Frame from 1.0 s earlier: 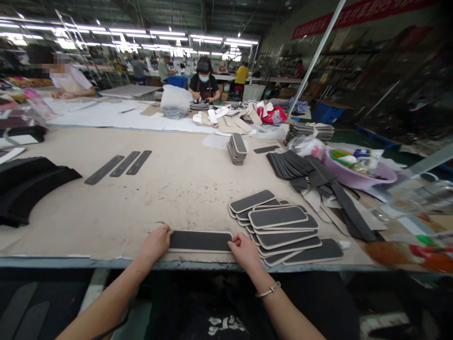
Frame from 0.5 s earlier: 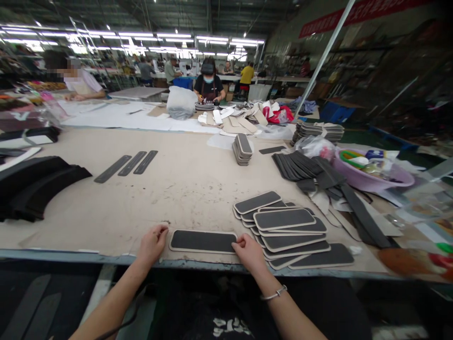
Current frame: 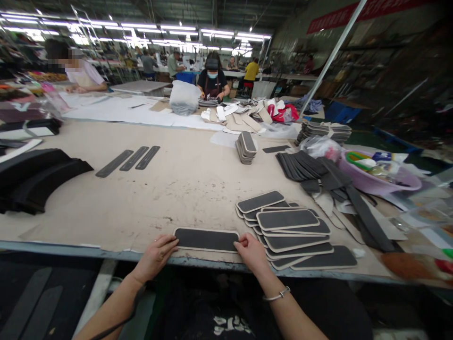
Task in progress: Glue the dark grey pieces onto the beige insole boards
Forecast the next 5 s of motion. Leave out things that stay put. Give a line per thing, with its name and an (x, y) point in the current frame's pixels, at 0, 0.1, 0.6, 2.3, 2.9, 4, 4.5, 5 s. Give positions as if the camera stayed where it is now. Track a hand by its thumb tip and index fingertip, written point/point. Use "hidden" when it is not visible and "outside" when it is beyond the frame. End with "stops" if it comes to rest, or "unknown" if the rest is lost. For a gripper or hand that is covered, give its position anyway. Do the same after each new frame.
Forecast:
beige insole board with dark grey strip: (206, 240) (206, 238) (205, 237) (204, 236) (204, 240) hidden hidden (246, 236)
left hand: (175, 247)/(179, 242) (175, 248)/(179, 242) (176, 246)/(179, 240) (172, 246)/(176, 240) (187, 248)/(190, 235) unknown
right hand: (237, 243)/(239, 244) (237, 243)/(239, 243) (237, 241)/(238, 241) (187, 264)/(187, 237) (219, 257)/(223, 231) unknown

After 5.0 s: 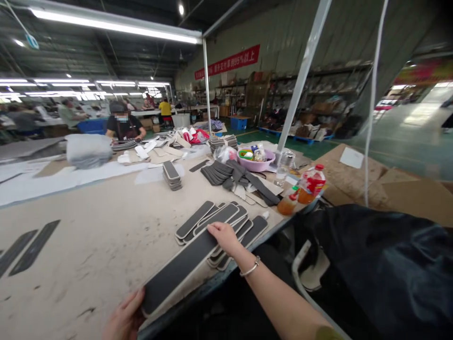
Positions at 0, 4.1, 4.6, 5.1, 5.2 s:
beige insole board with dark grey strip: (180, 267) (202, 225) stops
dark grey strip: (35, 246) (62, 259) (123, 295) (140, 303) (140, 304)
left hand: (148, 288)/(150, 289) (50, 289)/(55, 287) unknown

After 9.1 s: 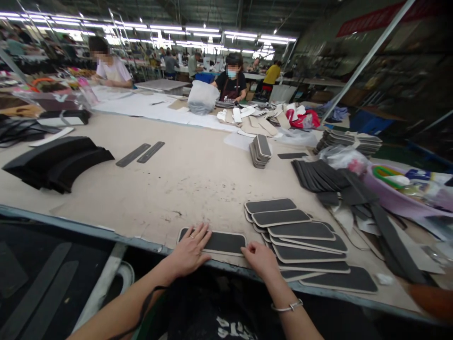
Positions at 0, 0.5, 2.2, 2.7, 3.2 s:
dark grey strip: (214, 242) (213, 237) (265, 202) stops
beige insole board: (214, 244) (213, 239) (267, 204) stops
beige insole board with dark underside: hidden hidden (364, 212) (352, 218) (336, 213)
left hand: (211, 257)/(213, 233) (200, 252)/(205, 230) (263, 195)/(258, 197) unknown
right hand: (245, 248)/(249, 257) (226, 242)/(231, 228) (366, 229)/(359, 224) (371, 240)/(366, 239) (358, 217)/(342, 212)

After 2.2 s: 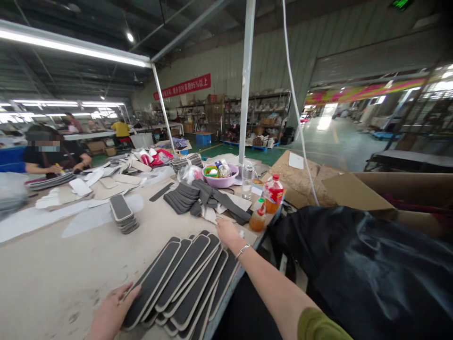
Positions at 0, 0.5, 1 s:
beige insole board with dark underside: (211, 215) (215, 219) (195, 238)
right hand: (218, 226)/(216, 224) (229, 225)/(228, 226) (202, 230)/(198, 232)

